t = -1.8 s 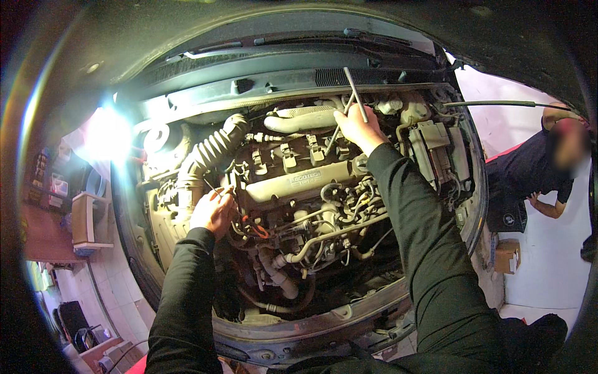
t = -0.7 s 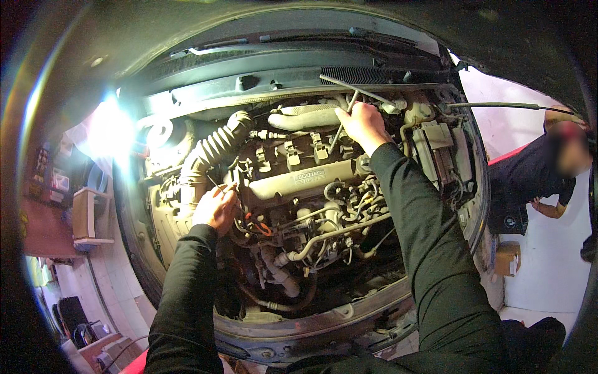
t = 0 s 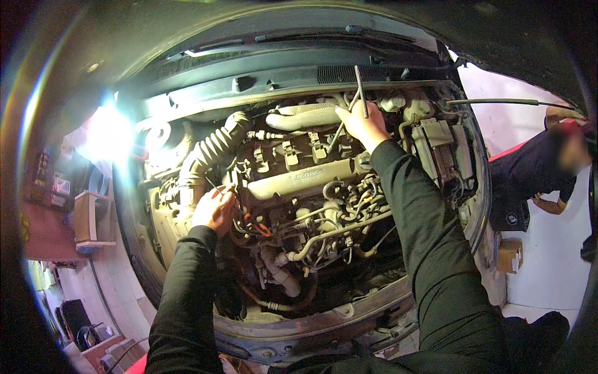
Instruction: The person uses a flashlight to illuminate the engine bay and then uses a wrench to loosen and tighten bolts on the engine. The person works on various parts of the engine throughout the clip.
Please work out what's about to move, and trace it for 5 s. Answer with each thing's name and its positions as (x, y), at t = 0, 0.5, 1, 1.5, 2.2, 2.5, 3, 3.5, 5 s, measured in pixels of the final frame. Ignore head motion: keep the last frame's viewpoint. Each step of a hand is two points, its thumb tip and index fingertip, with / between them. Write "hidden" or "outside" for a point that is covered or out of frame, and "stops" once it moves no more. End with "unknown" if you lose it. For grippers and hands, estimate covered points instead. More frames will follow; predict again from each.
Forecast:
metal T-handle socket wrench: (348, 113) (347, 111) (343, 113) (345, 120) (340, 114) (336, 112) (333, 117) (347, 116) (328, 114)
left hand: (233, 204)/(233, 193) (233, 205)/(231, 194) (227, 203)/(231, 191) (229, 206)/(234, 192) (223, 202)/(229, 188) (222, 203)/(226, 188) (221, 202)/(228, 189) (230, 202)/(234, 189) (234, 205)/(234, 192)
right hand: (337, 111)/(352, 118) (337, 109)/(353, 116) (336, 113)/(345, 119) (338, 114)/(348, 117) (336, 112)/(341, 115) (332, 112)/(339, 114) (329, 112)/(340, 115) (340, 113)/(350, 116) (323, 109)/(331, 111)

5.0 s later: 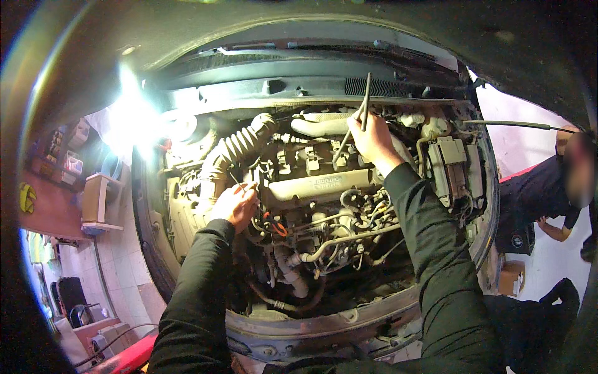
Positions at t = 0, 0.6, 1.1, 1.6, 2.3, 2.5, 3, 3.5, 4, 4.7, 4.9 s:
metal T-handle socket wrench: (352, 124) (340, 129) (333, 127) (340, 125) (335, 126) (334, 127) (337, 126) (334, 128) (333, 127) (328, 124) (317, 127)
right hand: (348, 119)/(355, 122) (334, 125)/(341, 127) (325, 122)/(337, 125) (332, 125)/(340, 128) (324, 125)/(335, 130) (325, 124)/(338, 130) (327, 126)/(338, 130) (327, 127)/(330, 129) (324, 125)/(335, 127) (322, 115)/(326, 121) (306, 124)/(308, 126)

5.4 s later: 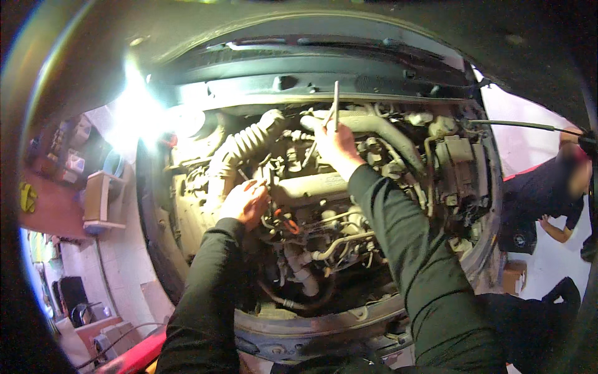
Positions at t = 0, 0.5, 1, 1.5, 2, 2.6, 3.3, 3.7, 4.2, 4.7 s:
metal T-handle socket wrench: (323, 129) (309, 130) (309, 130) (307, 132) (314, 128) (316, 128) stops
right hand: (314, 122)/(311, 121) (303, 131)/(308, 129) (305, 130)/(311, 127) (300, 132)/(307, 131) (306, 132)/(312, 131) (306, 131)/(307, 124) (305, 126)/(308, 124) (305, 126)/(312, 124) (304, 121)/(315, 122) (302, 123)/(311, 120)

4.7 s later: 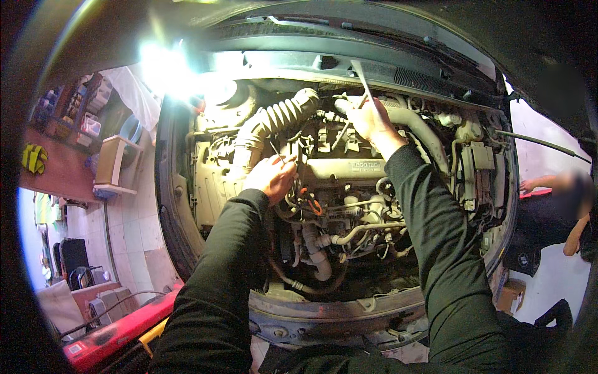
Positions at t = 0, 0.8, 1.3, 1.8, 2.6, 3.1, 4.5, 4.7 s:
metal T-handle socket wrench: (353, 114) (445, 217) (389, 319) hidden hidden hidden hidden hidden
thin screwdriver: (277, 152) (270, 147) (266, 144) (273, 151) (277, 156) stops
small metal bolt: hidden hidden hidden hidden hidden (377, 84) (369, 76) (369, 76)
left hand: (294, 175)/(293, 164) (283, 169)/(286, 163) (281, 167)/(287, 154) (290, 174)/(290, 166) (293, 176)/(292, 167) stops
right hand: (338, 104)/(346, 103) (467, 196)/(456, 207) (402, 313)/(398, 316) (392, 189)/(396, 191) (363, 146)/(364, 146) (385, 89)/(384, 90) (364, 103)/(363, 102) (382, 79)/(385, 79)

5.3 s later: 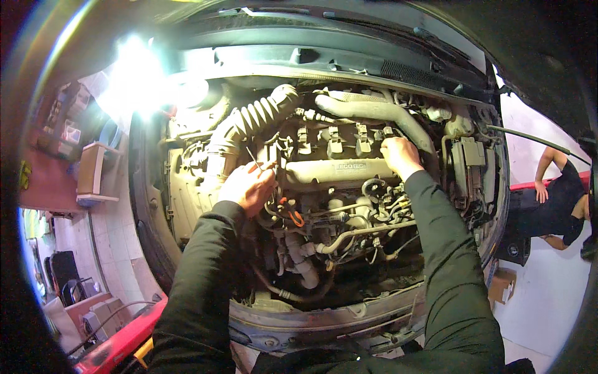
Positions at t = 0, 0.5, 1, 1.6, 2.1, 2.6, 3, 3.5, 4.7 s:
thin screwdriver: (254, 160) (253, 160) (253, 161) (251, 160) (248, 160) (249, 161) (251, 161) (307, 191) (317, 164)
left hand: (273, 185)/(270, 176) (272, 183)/(269, 174) (271, 184)/(269, 176) (269, 185)/(267, 177) (267, 183)/(266, 173) (265, 185)/(267, 173) (269, 185)/(268, 175) (303, 182)/(301, 173) (297, 158)/(298, 143)
right hand: (383, 148)/(384, 149) (377, 145)/(376, 147) (358, 70)/(361, 69) (411, 137)/(410, 137) (400, 145)/(398, 144) (398, 124)/(397, 123) (362, 65)/(364, 66) (305, 205)/(310, 187) (322, 179)/(322, 173)

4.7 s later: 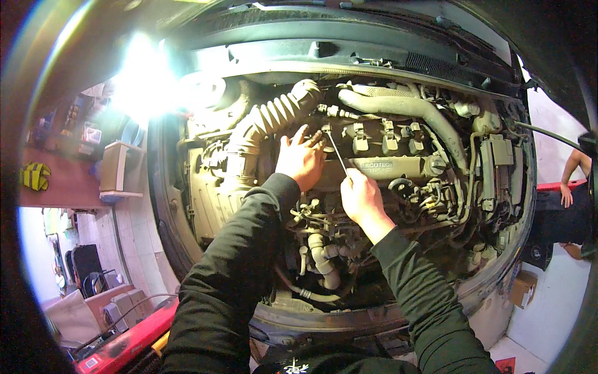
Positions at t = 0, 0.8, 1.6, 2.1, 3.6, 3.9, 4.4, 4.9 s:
left hand: (321, 156)/(322, 140) (333, 162)/(327, 149) (333, 167)/(330, 155) (333, 166)/(330, 146) (323, 130)/(319, 132) stops
right hand: (346, 178)/(347, 172) (344, 180)/(347, 171) (341, 176)/(343, 172) (349, 180)/(350, 168) (343, 166)/(342, 170) (343, 169)/(341, 174) (345, 172)/(344, 172) (348, 173)/(349, 177)

